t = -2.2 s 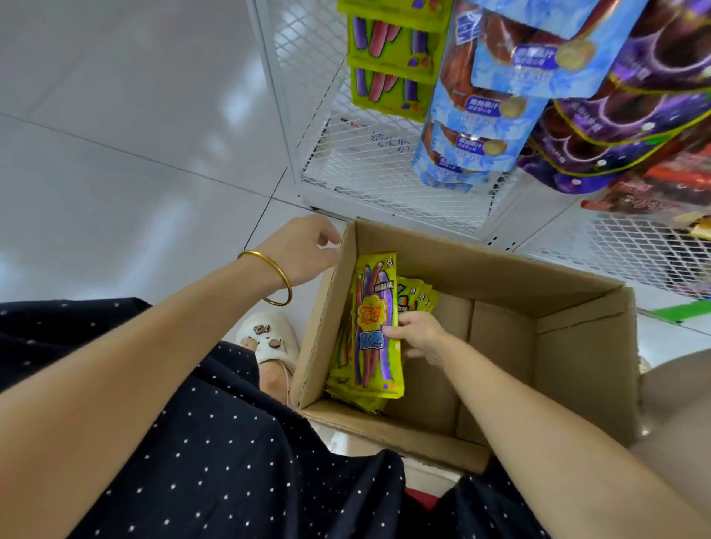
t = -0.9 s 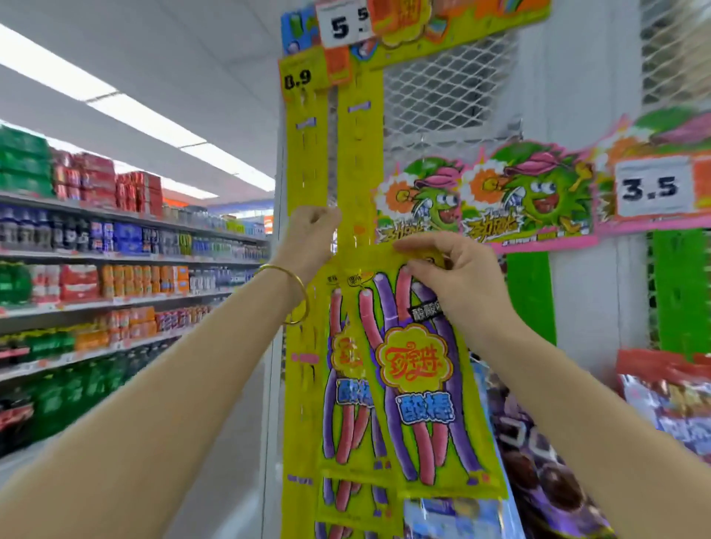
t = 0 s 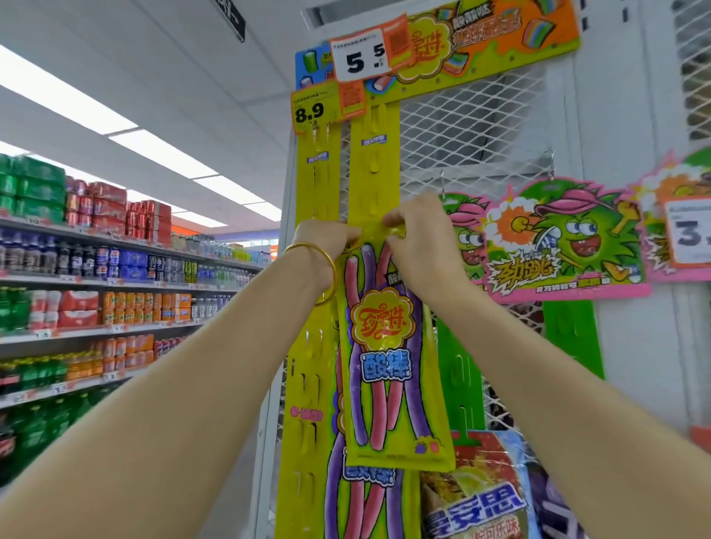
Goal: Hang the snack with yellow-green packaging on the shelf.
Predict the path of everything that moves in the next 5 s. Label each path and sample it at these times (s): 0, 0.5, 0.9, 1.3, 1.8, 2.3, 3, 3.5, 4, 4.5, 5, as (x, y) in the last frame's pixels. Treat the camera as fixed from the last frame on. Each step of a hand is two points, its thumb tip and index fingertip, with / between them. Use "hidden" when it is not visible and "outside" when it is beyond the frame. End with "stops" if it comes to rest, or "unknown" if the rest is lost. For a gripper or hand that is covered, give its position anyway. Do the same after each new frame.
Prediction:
yellow-green packet with purple and pink candy sticks: (388, 347) (375, 351) (384, 350) (366, 362) (371, 371) (371, 377) hidden hidden hidden hidden hidden
left hand: (372, 235)/(360, 229) (369, 226)/(357, 226) (356, 236)/(349, 225) (351, 244)/(349, 229) (339, 243)/(336, 233) (338, 283)/(316, 268) outside outside outside outside outside
right hand: (394, 227)/(388, 213) (396, 234)/(390, 229) (398, 237)/(392, 227) (390, 251)/(386, 234) (395, 248)/(404, 220) (396, 271)/(428, 241) outside outside outside outside outside

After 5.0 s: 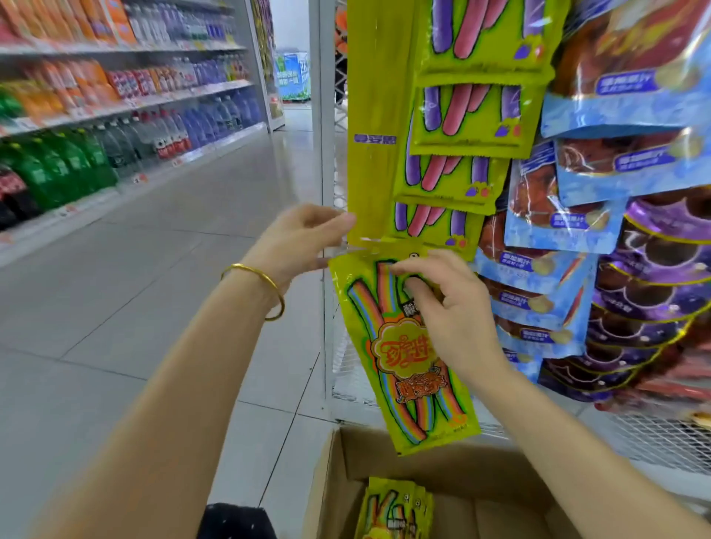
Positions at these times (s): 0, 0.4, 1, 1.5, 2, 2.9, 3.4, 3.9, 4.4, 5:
yellow-green packet with rainbow candy strips: (404, 350) (405, 273) (379, 280) (351, 287) (358, 295) (359, 315) (355, 306) stops
yellow-green packet with rainbow candy strips: (389, 513) (389, 513) (389, 513) (389, 513) (389, 513) (389, 513) (389, 513) outside outside (377, 518)
left hand: (356, 219)/(354, 218) (367, 175)/(363, 173) (351, 178)/(351, 190) (343, 192)/(347, 202) (339, 200)/(352, 199) (340, 210)/(352, 208) (326, 285)/(321, 270) (353, 404)/(353, 398) (339, 402)/(338, 398) (345, 415)/(338, 403)
right hand: (412, 279)/(389, 265) (408, 230)/(385, 200) (393, 232)/(377, 195) (368, 239)/(365, 191) (379, 241)/(370, 196) (382, 269)/(375, 224) (417, 354)/(405, 314) (403, 511)/(410, 488) (390, 506)/(385, 508) (392, 496)/(384, 482)

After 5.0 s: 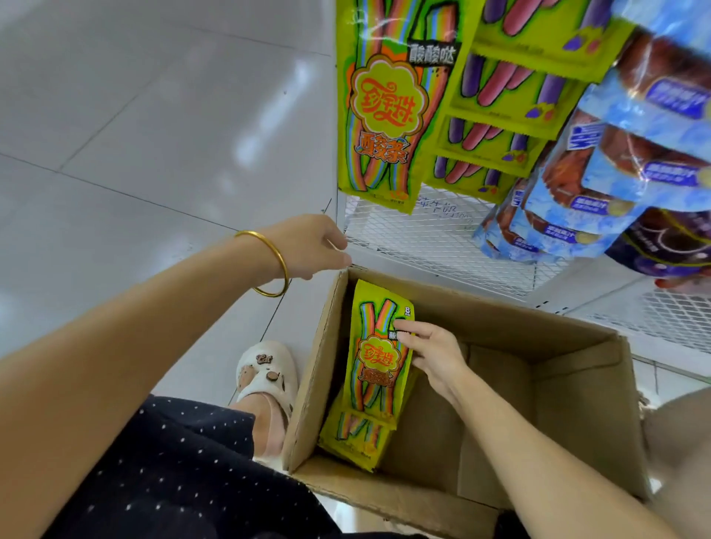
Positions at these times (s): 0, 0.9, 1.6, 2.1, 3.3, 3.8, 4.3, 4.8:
yellow-green packet with rainbow candy strips: (378, 353) (557, 50) outside outside (411, 41) (433, 57) (422, 46) (422, 46)
yellow-green packet with rainbow candy strips: (355, 433) (355, 433) (355, 433) (355, 433) (355, 433) (355, 433) (355, 433) (375, 384)
left hand: (356, 257)/(349, 244) outside outside outside outside outside (379, 201)/(371, 179) (372, 218)/(371, 203)
right hand: (395, 337)/(389, 325) outside outside outside outside outside (437, 321)/(441, 315) (409, 349)/(415, 348)

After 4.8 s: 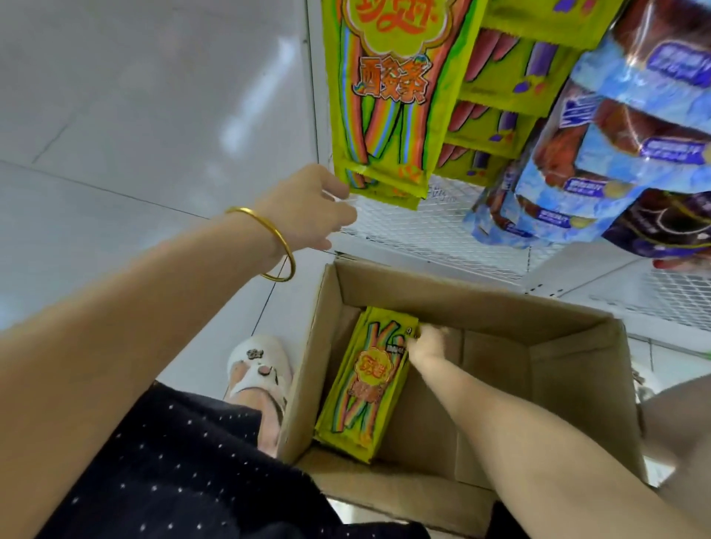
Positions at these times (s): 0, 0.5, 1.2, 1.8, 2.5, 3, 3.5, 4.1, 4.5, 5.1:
yellow-green packet with rainbow candy strips: hidden (379, 453) (379, 453) (379, 453) (379, 453) (379, 453) (379, 453) (367, 377) (366, 361) (454, 278)
left hand: (352, 209)/(351, 192) (354, 229)/(353, 211) (407, 144)/(400, 147) unknown
right hand: (402, 338)/(409, 336) (405, 326)/(411, 327) (477, 165)/(520, 159) unknown

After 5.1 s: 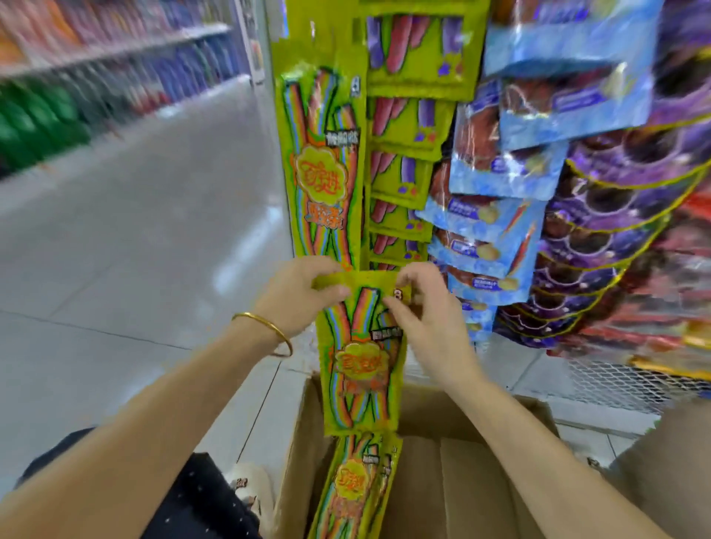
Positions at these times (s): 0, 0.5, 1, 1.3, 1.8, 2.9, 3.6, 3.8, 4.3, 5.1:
yellow-green packet with rainbow candy strips: (361, 356) (339, 41) (319, 29) (317, 45) (330, 53) (324, 83) (318, 96) (312, 97) (307, 98) (314, 142)
left hand: (350, 285)/(348, 281) outside outside outside outside outside outside outside outside outside
right hand: (384, 296)/(389, 286) (375, 3)/outside outside outside outside outside outside outside outside (348, 21)/(348, 8)

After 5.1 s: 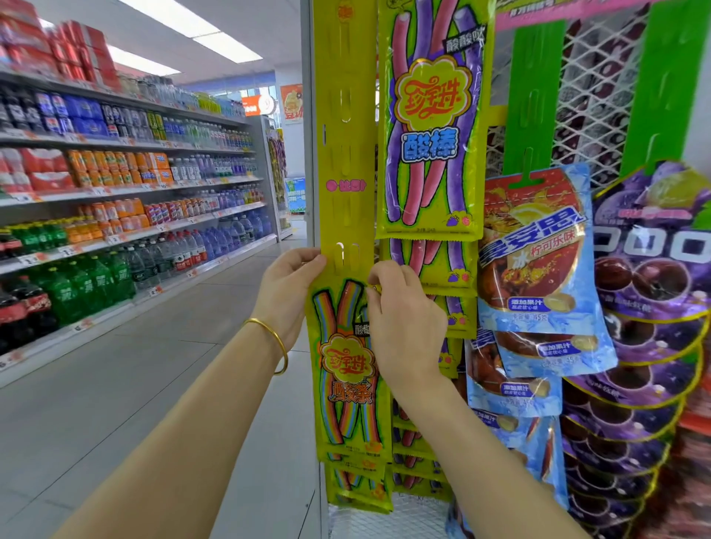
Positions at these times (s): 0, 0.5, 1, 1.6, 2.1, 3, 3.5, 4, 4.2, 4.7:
yellow-green packet with rainbow candy strips: (348, 359) (331, 362) stops
yellow-green packet with rainbow candy strips: hidden outside outside outside outside (387, 456) (366, 286) (362, 267) (361, 274) (370, 269)
left hand: (324, 258)/(329, 254) (314, 433)/(304, 415) outside outside outside (306, 254)/(312, 258) (337, 181)/(344, 194) (332, 184)/(342, 196) stops
right hand: (374, 284)/(376, 283) (407, 456)/(404, 443) outside outside outside (382, 335)/(365, 326) (363, 219)/(348, 204) (371, 183)/(356, 175) (369, 190)/(356, 184) (373, 187)/(361, 183)

